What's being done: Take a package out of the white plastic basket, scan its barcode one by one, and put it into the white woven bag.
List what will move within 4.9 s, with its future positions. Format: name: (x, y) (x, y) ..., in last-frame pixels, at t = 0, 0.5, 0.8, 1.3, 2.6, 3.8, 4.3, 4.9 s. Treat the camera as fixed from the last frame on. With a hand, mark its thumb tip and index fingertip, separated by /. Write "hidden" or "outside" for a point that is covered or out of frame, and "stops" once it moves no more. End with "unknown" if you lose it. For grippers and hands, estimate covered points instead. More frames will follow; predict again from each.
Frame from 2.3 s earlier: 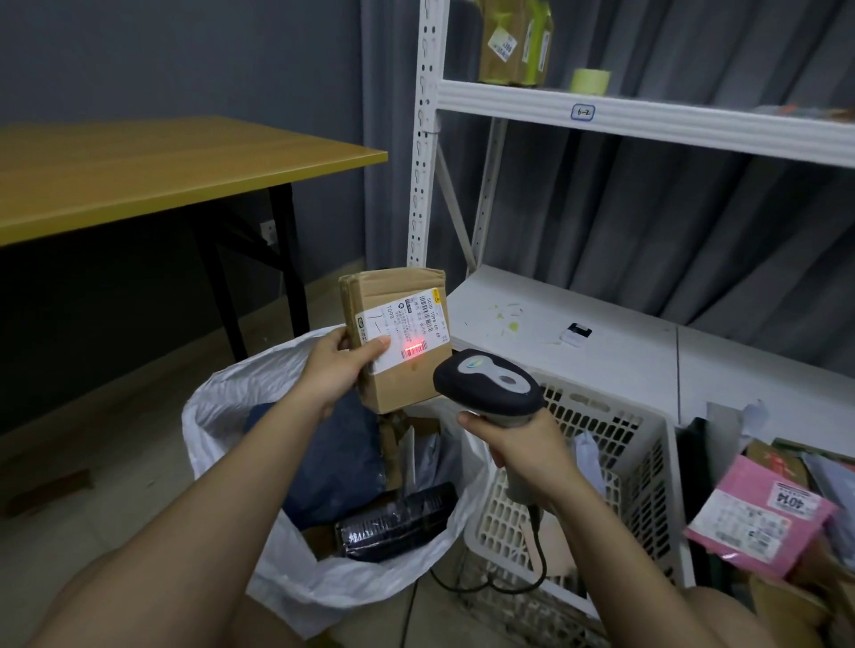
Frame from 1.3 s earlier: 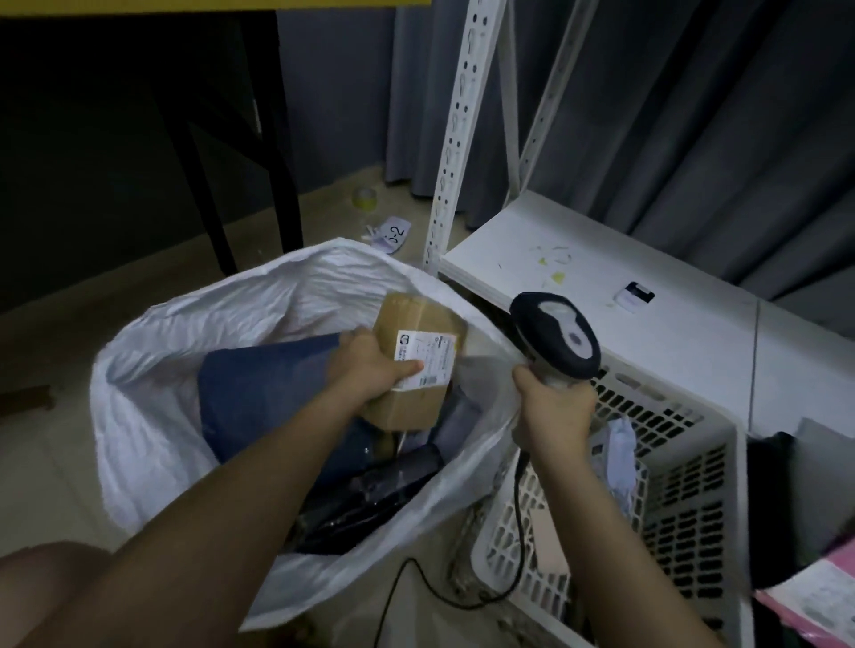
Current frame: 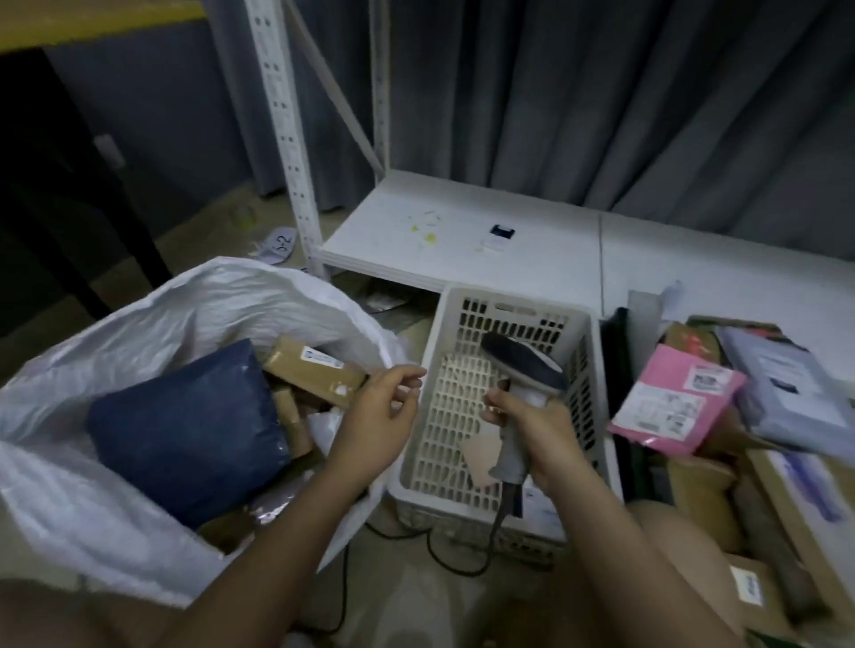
handheld barcode scanner: (524, 374) (584, 356) (570, 365) (581, 369) (385, 338) (465, 346) (553, 352) (561, 370)
small black box with label: (541, 508) (541, 508) (546, 510) (545, 457) (276, 334) (368, 400) stops
flat peach envelope: (481, 456) (481, 456) (481, 456) (481, 456) (481, 456) (481, 456) (481, 456) (497, 468)
left hand: (414, 388)/(425, 372) (530, 441)/(518, 431) (546, 492)/(531, 472) (551, 448)/(520, 428) (266, 361)/(205, 294) (318, 376)/(316, 348) (498, 386)/(495, 374) (494, 463)/(478, 425)
right hand: (486, 392)/(492, 388) (565, 373)/(576, 376) (550, 379)/(559, 377) (558, 384)/(568, 387) (344, 382)/(373, 400) (436, 363)/(446, 373) (537, 369)/(553, 379) (540, 383)/(549, 388)

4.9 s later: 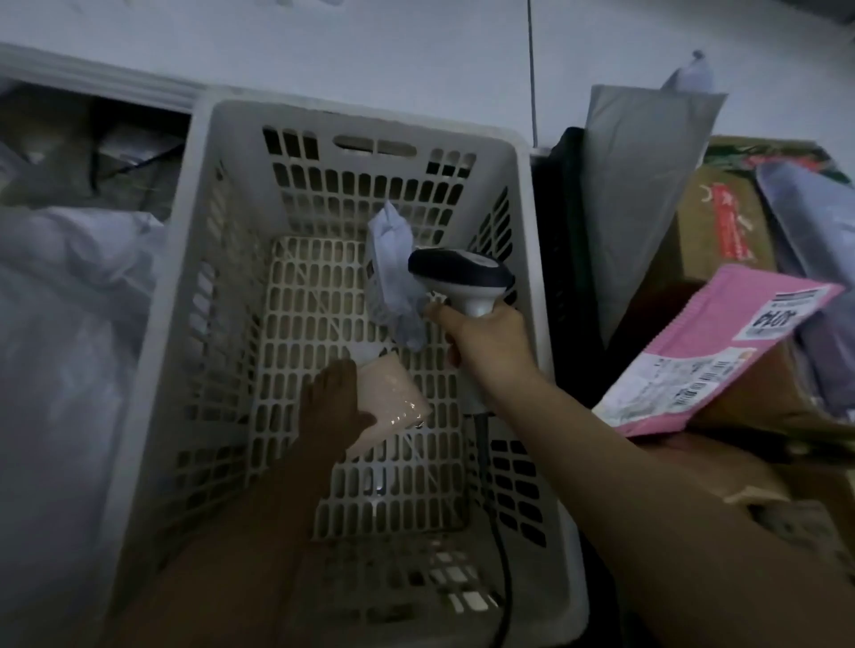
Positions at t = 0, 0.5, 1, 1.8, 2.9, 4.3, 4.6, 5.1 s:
handheld barcode scanner: (464, 281) (472, 243) hidden hidden hidden (279, 263) (231, 245) hidden
flat peach envelope: (383, 402) (378, 292) hidden hidden outside outside stops
left hand: (374, 412)/(344, 355) (332, 327)/(349, 290) unknown
right hand: (427, 309)/(443, 320) (428, 257)/(443, 268) unknown

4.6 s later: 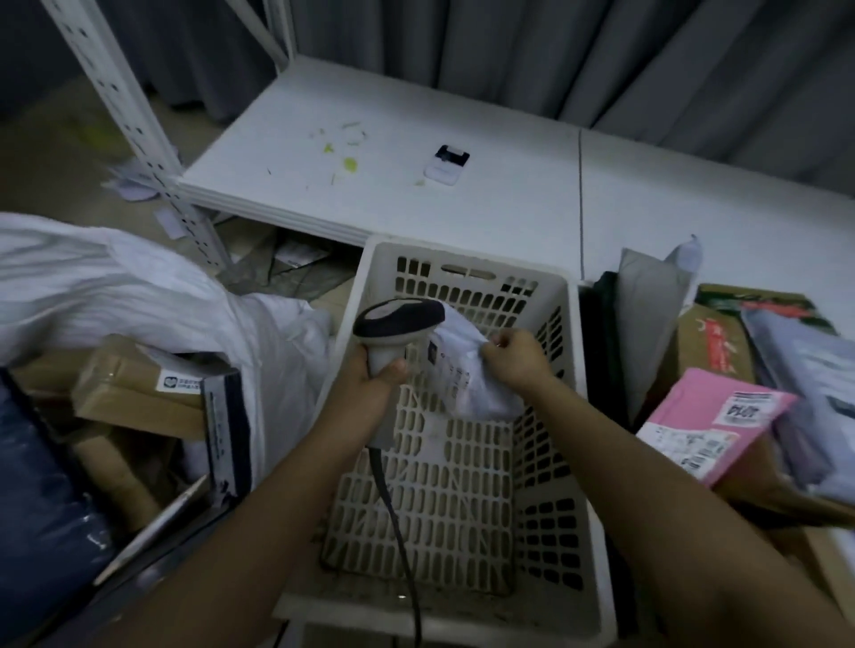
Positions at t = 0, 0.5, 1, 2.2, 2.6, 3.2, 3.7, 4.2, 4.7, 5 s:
handheld barcode scanner: (397, 329) (173, 205) hidden hidden hidden hidden outside outside (255, 449) (594, 416)
crumpled pale grey mailer: (468, 367) (525, 532) hidden (87, 342) (149, 381) (5, 370) outside (66, 518) (112, 528) (112, 528)
pink mailer: (708, 425) (708, 425) (708, 425) (708, 425) (708, 425) (708, 425) (708, 425) (708, 425) (708, 425) (675, 432)
left hand: (401, 357)/(395, 337) (296, 435)/(208, 228) unknown
right hand: (486, 346)/(489, 360) (484, 268)/(435, 73) unknown

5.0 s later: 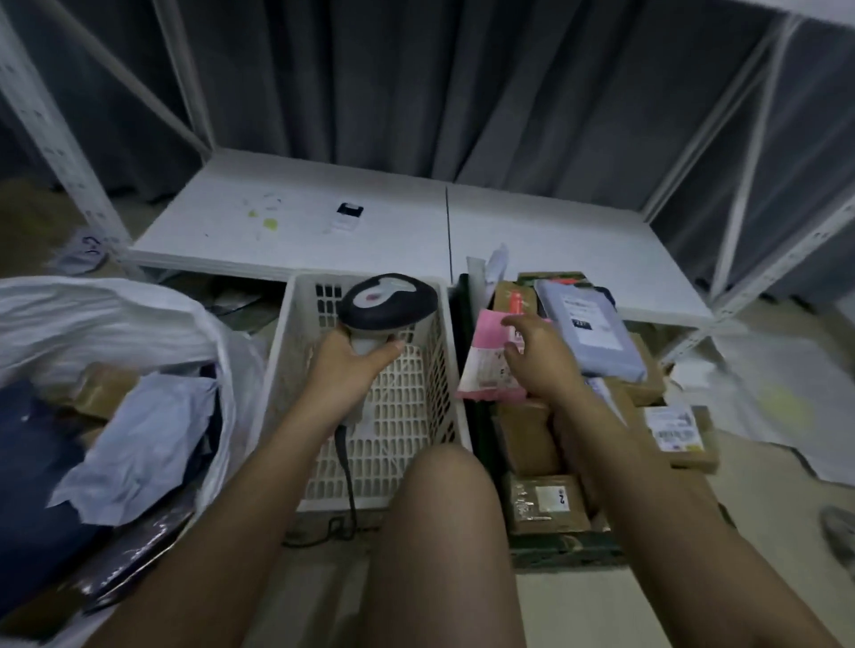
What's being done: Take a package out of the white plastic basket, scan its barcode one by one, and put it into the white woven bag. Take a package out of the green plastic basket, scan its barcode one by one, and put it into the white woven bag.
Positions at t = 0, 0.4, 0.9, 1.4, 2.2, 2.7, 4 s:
handheld barcode scanner: (385, 310) (390, 318) (198, 312) outside (26, 393) (56, 412) outside
pink mailer: (492, 355) (483, 352) (306, 358) (127, 339) (194, 310) (193, 331) (101, 348)
left hand: (402, 337)/(391, 315) (407, 344)/(396, 321) (235, 353)/(210, 323) outside (50, 429)/(18, 394) (78, 445)/(56, 411) outside
right hand: (511, 343)/(505, 317) (509, 317)/(504, 308) (305, 306)/(302, 312) (162, 405)/(156, 386) (220, 301)/(214, 284) (212, 312)/(203, 299) (105, 363)/(97, 352)

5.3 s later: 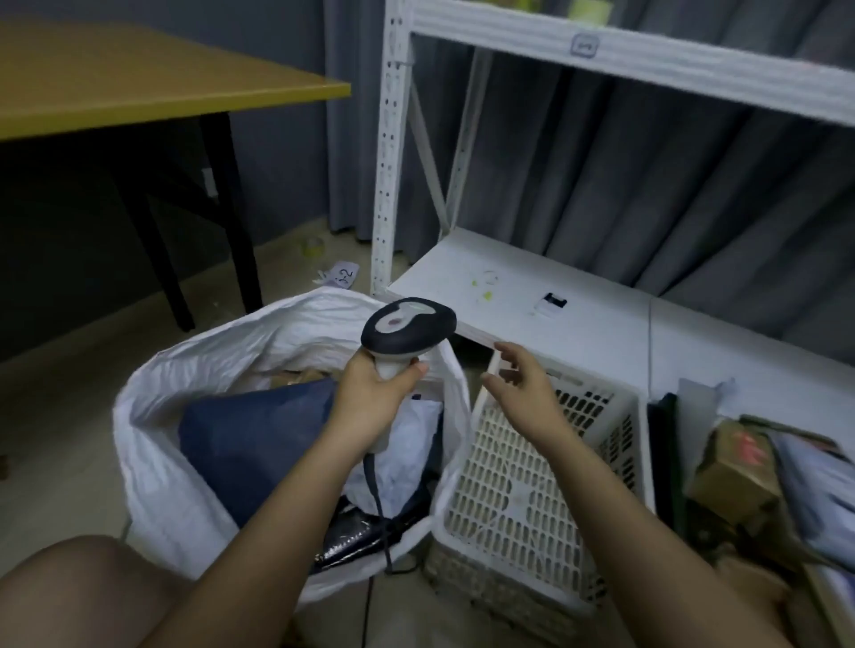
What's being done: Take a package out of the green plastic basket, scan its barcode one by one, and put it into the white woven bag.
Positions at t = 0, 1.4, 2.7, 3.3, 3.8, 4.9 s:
handheld barcode scanner: (406, 334) (793, 445) (403, 323) (408, 355) (347, 341) (450, 340)
flat lavender-grey mailer: (818, 497) (842, 497) (478, 358) (462, 351) (449, 344) (317, 357)
left hand: (422, 362)/(410, 346) (793, 471)/(792, 442) (427, 356)/(414, 342) (420, 384)/(408, 368) (365, 361)/(358, 352) (466, 366)/(452, 350)
right hand: (483, 370)/(494, 341) outside (525, 365)/(528, 359) (504, 351)/(509, 344) (480, 345)/(487, 337) (537, 382)/(529, 363)

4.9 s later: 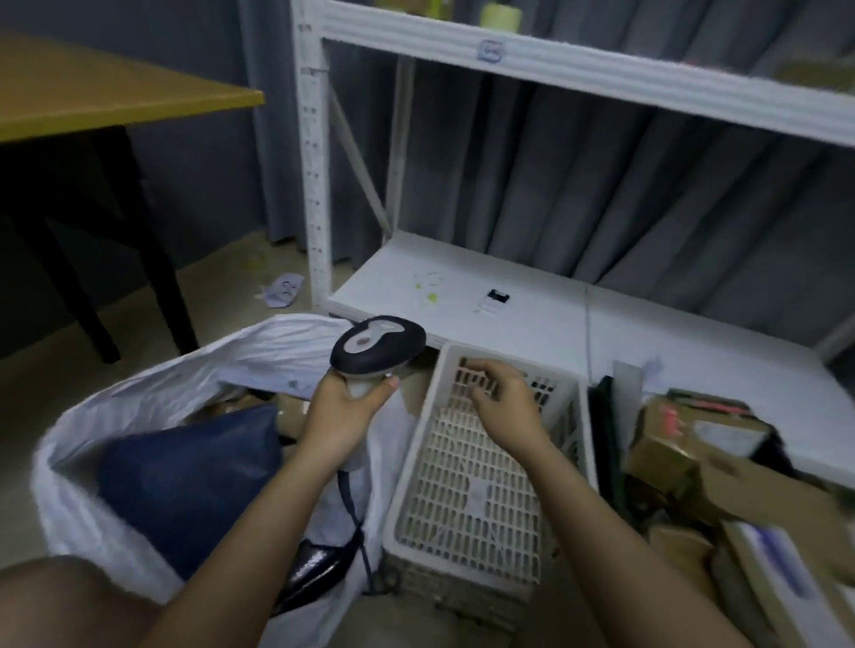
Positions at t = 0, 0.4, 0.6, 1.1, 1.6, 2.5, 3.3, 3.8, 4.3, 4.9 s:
handheld barcode scanner: (377, 351) (684, 386) (780, 448) (728, 399) (394, 352) (284, 380) (316, 399) (292, 394) (182, 380) (297, 400)
cardboard box with purple-printed tape: (782, 584) (782, 584) (811, 624) (838, 465) (470, 401) (371, 391) (375, 386) (364, 385) (294, 358) (316, 448)
left hand: (393, 377)/(381, 361) (704, 419)/(674, 374) (787, 482)/(782, 428) (741, 429)/(720, 384) (422, 376)/(396, 355) (306, 409)/(298, 389) (333, 429)/(316, 404) (311, 421)/(297, 397) (204, 397)/(185, 385) (307, 419)/(297, 413)
right hand: (471, 383)/(463, 365) (769, 519)/(777, 500) (780, 613)/outside (806, 519)/outside (493, 407)/(513, 375) (401, 371)/(419, 346) (397, 363)/(421, 335) (388, 361)/(412, 332) (299, 369)/(346, 321) (374, 421)/(397, 405)

